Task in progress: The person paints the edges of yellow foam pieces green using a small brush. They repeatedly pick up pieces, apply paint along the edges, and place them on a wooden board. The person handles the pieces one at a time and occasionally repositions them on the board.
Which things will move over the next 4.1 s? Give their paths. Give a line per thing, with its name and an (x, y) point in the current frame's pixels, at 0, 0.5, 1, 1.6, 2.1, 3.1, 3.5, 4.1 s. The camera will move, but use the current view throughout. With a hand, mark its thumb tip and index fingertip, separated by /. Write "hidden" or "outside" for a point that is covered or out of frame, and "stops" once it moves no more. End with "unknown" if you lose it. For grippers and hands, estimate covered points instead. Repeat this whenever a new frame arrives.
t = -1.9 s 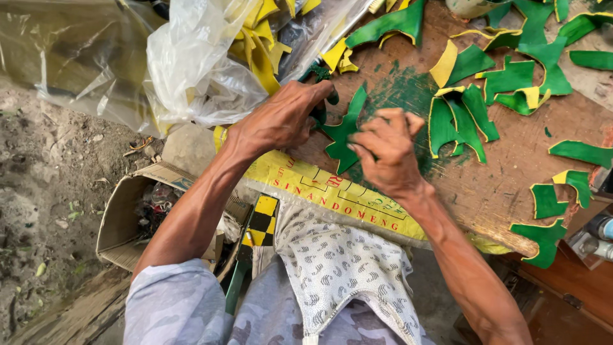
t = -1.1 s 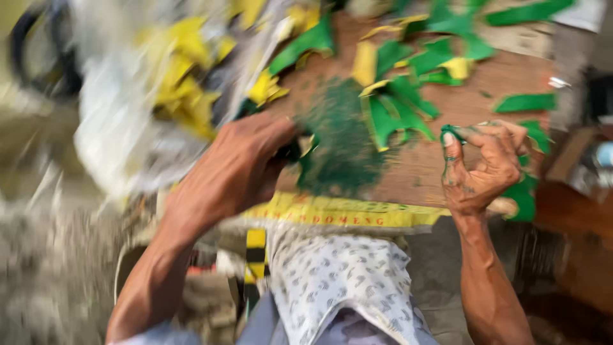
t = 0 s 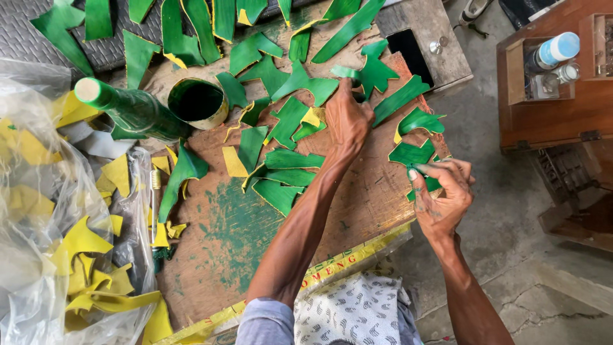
small green paint dauber: (418, 172) (417, 167) (416, 165) (414, 164) (329, 132) (223, 275) (225, 274) (220, 264)
star-shaped green foam piece: (374, 70) (358, 61) stops
long green foam strip with yellow tip: (349, 32) (349, 32) (355, 19) outside (232, 198) (195, 240) stops
left hand: (363, 103)/(354, 79) (363, 102)/(363, 85) (323, 53)/(326, 37) (346, 8)/outside (226, 262)/(204, 253) (214, 288)/(185, 280) (215, 288)/(178, 284) (216, 287)/(178, 282)
right hand: (410, 171)/(418, 166) (408, 169)/(417, 165) (410, 168)/(418, 164) (409, 164)/(418, 159) (334, 132)/(337, 130) (222, 275)/(212, 276) (226, 269)/(217, 270) (220, 269)/(211, 268)

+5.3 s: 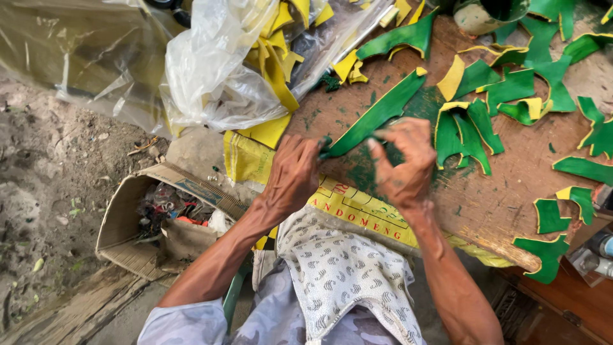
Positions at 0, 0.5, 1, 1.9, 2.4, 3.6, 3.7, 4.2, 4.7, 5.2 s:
small green paint dauber: (379, 142) (348, 158) (401, 123) (346, 161) (400, 123) (376, 142) (394, 121) (341, 154) (389, 106) (367, 146)
long green foam strip with yellow tip: (379, 113) (389, 110) (379, 118) (372, 125) (356, 131) (353, 138) (351, 137) (366, 123) (350, 139) (354, 141)
left hand: (319, 158)/(326, 138) (327, 160)/(316, 144) (325, 163)/(315, 146) (330, 173)/(323, 137) (323, 175)/(317, 135) (331, 171)/(323, 130) (331, 171)/(323, 131) (332, 174)/(322, 132) (332, 176)/(324, 137) (332, 175)/(325, 137)
right hand: (369, 142)/(374, 135) (349, 139)/(356, 140) (385, 112)/(395, 109) (347, 142)/(355, 139) (382, 115)/(391, 114) (368, 126)/(379, 129) (367, 129)/(376, 133) (348, 139)/(353, 142) (367, 120)/(376, 125) (376, 132)/(379, 135)

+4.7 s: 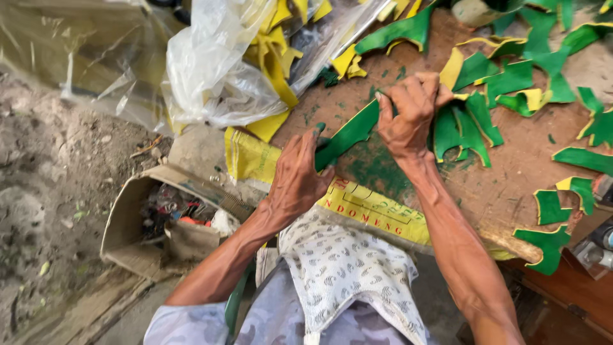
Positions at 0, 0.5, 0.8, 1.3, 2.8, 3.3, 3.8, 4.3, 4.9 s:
small green paint dauber: (387, 101) (366, 141) (347, 146) (418, 130) (443, 132) (466, 186) (594, 274) (545, 258) (533, 252)
long green foam strip with yellow tip: (349, 134) (352, 136) (362, 124) (371, 125) (371, 125) (392, 113) (496, 174) (502, 203) (524, 206)
left hand: (332, 171)/(323, 133) (332, 171)/(324, 133) (332, 171)/(325, 134) (338, 161)/(333, 114) (302, 169)/(306, 134) (357, 144)/(367, 104) (443, 205)/(458, 161) (467, 212)/(483, 179) (476, 217)/(495, 197)
right hand: (365, 115)/(374, 120) (375, 127)/(377, 130) (361, 135)/(363, 138) (403, 124)/(410, 120) (432, 135)/(439, 133) (461, 189)/(469, 192) (591, 268)/(586, 273) (544, 251)/(542, 258) (530, 246)/(532, 253)

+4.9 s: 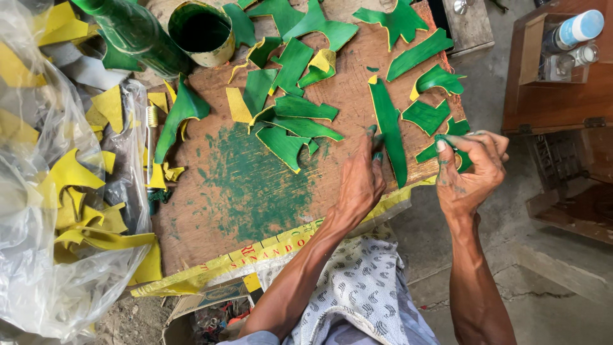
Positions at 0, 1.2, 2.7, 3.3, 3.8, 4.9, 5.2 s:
small green paint dauber: (444, 142) (418, 123) (249, 176) (205, 239) (261, 125) hidden hidden
long curved green foam piece: (302, 127) (302, 127) (255, 217) (263, 206) (202, 212) (208, 196) (206, 196)
pointed green foam piece with notched end: (284, 147) (255, 143) (211, 217) (188, 230) (227, 181) stops
left hand: (374, 158)/(373, 126) (302, 183)/(288, 158) (238, 258)/(237, 241) (238, 257)/(236, 245) (206, 253)/(202, 244) (224, 246)/(203, 237) (223, 247)/(203, 237)
right hand: (435, 141)/(445, 142) (427, 120)/(429, 116) (250, 181)/(250, 173) (207, 242)/(204, 237) (260, 124)/(259, 116) (215, 23)/(211, 25) (214, 12)/(214, 30)

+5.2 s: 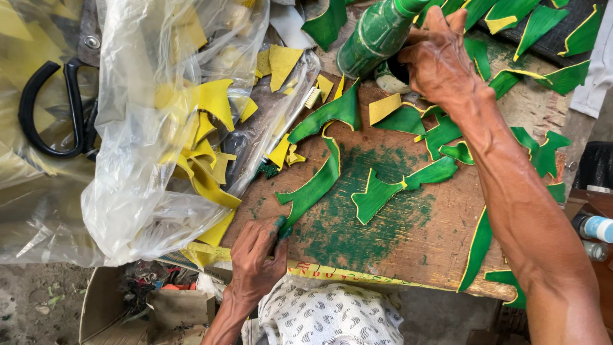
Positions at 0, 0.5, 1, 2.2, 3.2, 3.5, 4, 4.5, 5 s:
small green paint dauber: hidden hidden (406, 65) (310, 214) (315, 215) (302, 219) (329, 191) (315, 180) (312, 183)
long curved green foam piece: (314, 187) (312, 187) (314, 187) (318, 180) (317, 175) (320, 175) (315, 177) (312, 180) (306, 194)
left hand: (281, 237)/(280, 218) (281, 237)/(280, 220) (283, 237)/(282, 219) (277, 231)/(267, 204) (284, 233)/(271, 207) (288, 232)/(266, 200) (288, 234)/(270, 207) (295, 232)/(280, 210) (298, 231)/(276, 199)
right hand: (417, 58)/(402, 67) (409, 51)/(399, 62) (408, 67)/(397, 55) (308, 215)/(309, 209) (313, 215)/(313, 211) (303, 216)/(303, 213) (318, 186)/(321, 184) (303, 185)/(309, 182) (303, 185)/(309, 181)

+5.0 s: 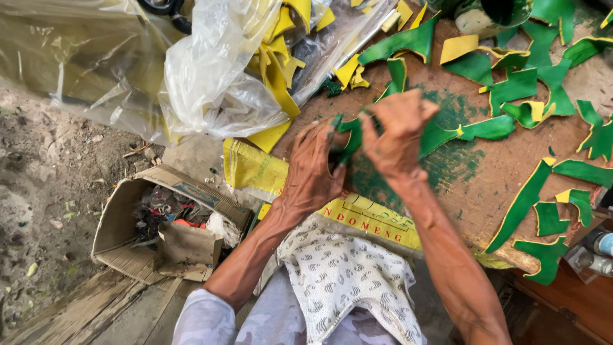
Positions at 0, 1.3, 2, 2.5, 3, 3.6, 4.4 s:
small green paint dauber: (369, 116) (386, 126) (374, 132) (374, 133) (355, 142) (353, 131) (402, 92)
long curved green foam piece: (358, 127) (356, 138) (350, 147) (356, 141) (352, 132) (348, 131) (355, 134)
left hand: (340, 166)/(334, 120) (314, 188)/(325, 147) (311, 197)/(325, 156) (333, 183)/(337, 137) (333, 183)/(332, 125) (329, 183)/(328, 125) (326, 183)/(323, 125)
right hand: (358, 118)/(367, 113) (375, 126)/(379, 123) (369, 130)/(372, 124) (368, 133)/(374, 128) (348, 145)/(350, 140) (344, 137)/(349, 134) (392, 89)/(399, 86)

